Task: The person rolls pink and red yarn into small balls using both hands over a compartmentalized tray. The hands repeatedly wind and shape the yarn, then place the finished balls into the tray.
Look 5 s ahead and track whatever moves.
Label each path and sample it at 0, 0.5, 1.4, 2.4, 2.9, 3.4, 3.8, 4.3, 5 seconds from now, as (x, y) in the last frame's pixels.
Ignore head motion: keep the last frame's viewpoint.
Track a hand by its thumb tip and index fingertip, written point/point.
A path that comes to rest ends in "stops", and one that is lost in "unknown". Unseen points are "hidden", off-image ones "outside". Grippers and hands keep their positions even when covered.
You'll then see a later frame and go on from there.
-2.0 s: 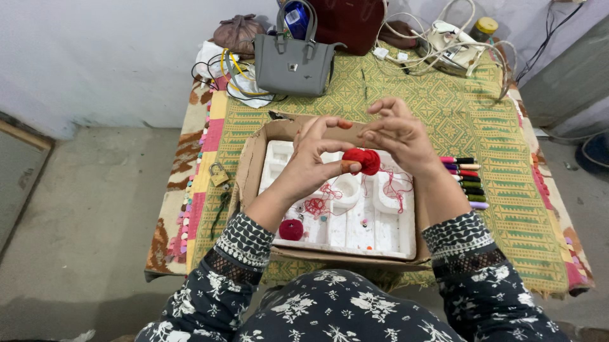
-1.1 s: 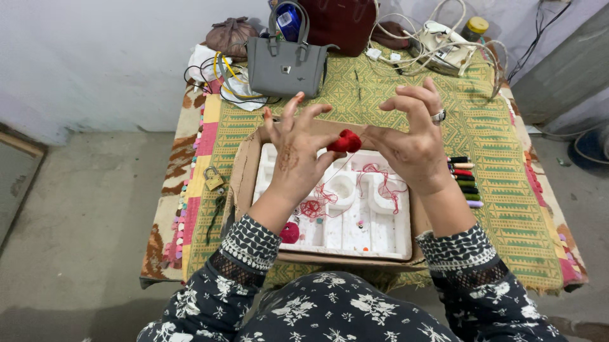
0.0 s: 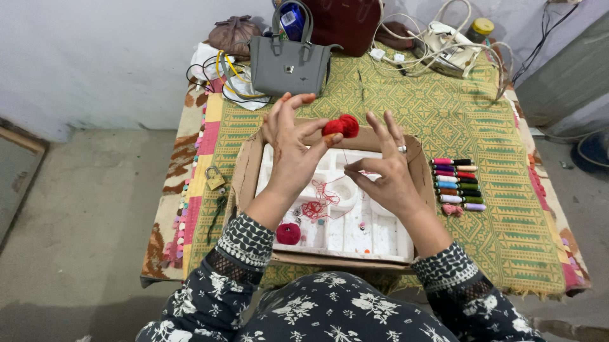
bright red yarn bundle: (342, 127) (343, 147) (349, 126) (359, 165) (338, 130) (345, 166) (364, 162) (337, 132) (351, 174)
left hand: (342, 142)/(333, 128) (340, 159)/(342, 149) (349, 141)/(342, 126) (354, 174)/(352, 161) (340, 141)/(327, 131) (344, 169)/(340, 159) (357, 173)/(361, 155) (339, 142)/(329, 135) (346, 182)/(347, 167)
right hand: (346, 174)/(348, 169) (355, 140)/(367, 149) (345, 166)/(347, 157) (360, 155)/(360, 146) (354, 168)/(356, 164) (363, 154)/(364, 149) (360, 163)/(358, 148) (356, 165)/(358, 160) (359, 161)/(359, 151)

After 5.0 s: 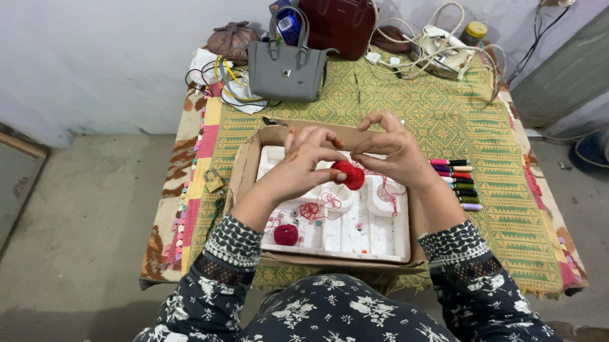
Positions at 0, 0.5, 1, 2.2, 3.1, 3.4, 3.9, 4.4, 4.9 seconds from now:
bright red yarn bundle: (349, 175) (350, 134) (345, 130) (346, 127) (355, 159) (346, 129) (340, 144) (355, 155) (334, 120)
left hand: (345, 183)/(345, 169) (345, 141)/(344, 127) (345, 138)/(333, 128) (348, 138)/(337, 127) (350, 168)/(350, 154) (346, 138)/(338, 126) (341, 152)/(340, 143) (350, 162)/(349, 150) (336, 131)/(324, 121)
right hand: (357, 162)/(357, 152) (349, 177)/(353, 136) (349, 170)/(345, 164) (344, 165)/(343, 155) (355, 143)/(352, 133) (348, 159)/(347, 149) (363, 147)/(362, 139) (353, 156)/(349, 140) (352, 165)/(351, 160)

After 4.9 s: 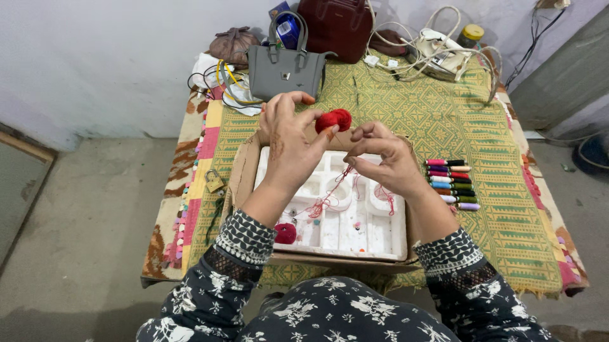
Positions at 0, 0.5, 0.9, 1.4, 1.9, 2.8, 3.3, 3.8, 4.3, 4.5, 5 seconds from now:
bright red yarn bundle: (334, 121) (341, 170) (342, 142) (335, 116) (335, 113) (337, 143) (359, 155) (334, 138) (355, 163) (351, 144) (349, 144)
left hand: (335, 132)/(323, 122) (339, 176)/(333, 166) (336, 142)/(339, 140) (321, 117)/(328, 114) (325, 115)/(331, 110) (337, 153)/(331, 144) (354, 167)/(352, 151) (335, 148)/(329, 138) (350, 175)/(348, 158) (348, 156)/(344, 139) (350, 157)/(345, 143)
right hand: (351, 165)/(351, 161) (358, 154)/(357, 149) (359, 163)/(356, 135) (354, 188)/(356, 183) (363, 174)/(362, 156) (359, 147)/(363, 135) (357, 154)/(353, 141) (353, 163)/(353, 153) (359, 143)/(354, 135) (352, 159)/(348, 146) (369, 151)/(369, 142)

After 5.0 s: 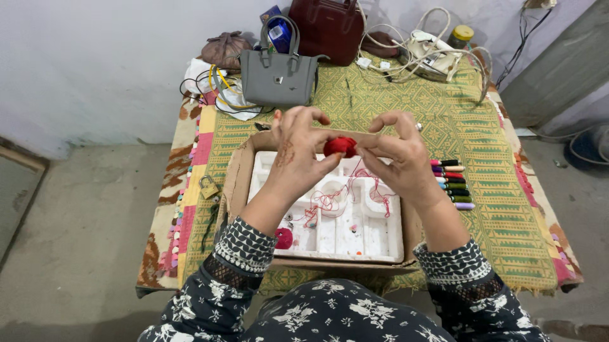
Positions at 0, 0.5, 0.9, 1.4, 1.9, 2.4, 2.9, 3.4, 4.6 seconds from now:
bright red yarn bundle: (341, 147) (360, 157) (350, 121) (356, 141) (364, 121) (357, 100) (353, 96) (341, 99) (354, 157)
left hand: (342, 159)/(336, 145) (355, 163)/(355, 152) (350, 131)/(338, 119) (353, 153)/(351, 141) (358, 132)/(357, 114) (354, 113)/(344, 94) (353, 108)/(343, 92) (341, 112)/(330, 97) (350, 168)/(348, 155)
right hand: (361, 153)/(361, 144) (364, 154)/(361, 143) (361, 164)/(360, 158) (375, 138)/(377, 126) (357, 146)/(357, 131) (353, 168)/(351, 137) (339, 176)/(341, 172) (368, 175)/(361, 148) (360, 136)/(358, 127)

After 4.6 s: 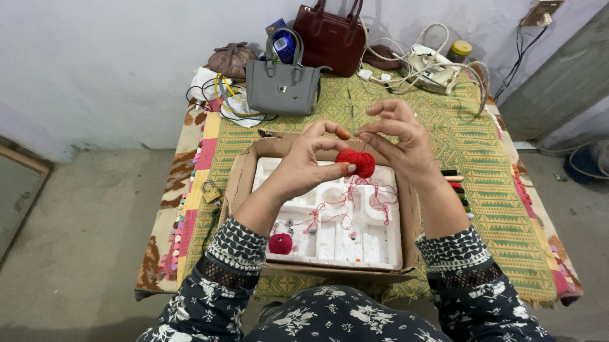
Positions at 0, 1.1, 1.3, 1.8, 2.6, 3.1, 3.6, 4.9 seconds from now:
bright red yarn bundle: (356, 162) (352, 169) (352, 154) (331, 157) (340, 126) (347, 127) (337, 121) (337, 137)
left hand: (352, 173)/(351, 160) (348, 179)/(347, 166) (347, 167)/(346, 150) (334, 167)/(326, 156) (337, 134)/(332, 123) (345, 137)/(341, 124) (336, 132)/(326, 121) (336, 146)/(327, 134)
right hand: (362, 142)/(361, 134) (363, 150)/(360, 145) (355, 161)/(350, 151) (355, 161)/(357, 155) (344, 178)/(342, 171) (346, 174)/(350, 132) (346, 182)/(342, 178) (349, 173)/(349, 164)

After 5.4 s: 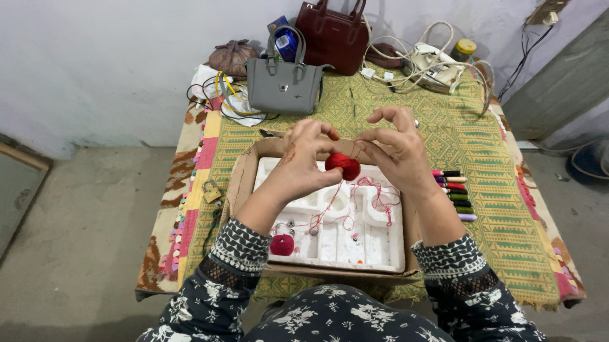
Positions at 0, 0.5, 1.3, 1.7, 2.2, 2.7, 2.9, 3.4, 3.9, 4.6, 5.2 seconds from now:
bright red yarn bundle: (344, 166) (349, 142) (345, 132) (340, 134) (337, 146) (356, 161) (348, 147) (334, 147) (350, 167) (335, 149) (357, 151)
left hand: (340, 174)/(338, 161) (343, 147)/(345, 140) (341, 142)/(337, 131) (340, 141)/(333, 131) (339, 154)/(326, 144) (352, 169)/(352, 159) (346, 155)/(341, 148) (336, 155)/(326, 143) (347, 171)/(345, 163) (338, 159)/(329, 147) (349, 155)/(351, 150)
right hand: (362, 148)/(361, 138) (352, 158)/(349, 145) (346, 171)/(355, 125) (343, 169)/(339, 162) (362, 150)/(357, 142) (357, 146)/(353, 139) (348, 162)/(343, 151) (356, 160)/(350, 149) (359, 149)/(356, 141) (356, 161)/(355, 152) (355, 163)/(351, 148)

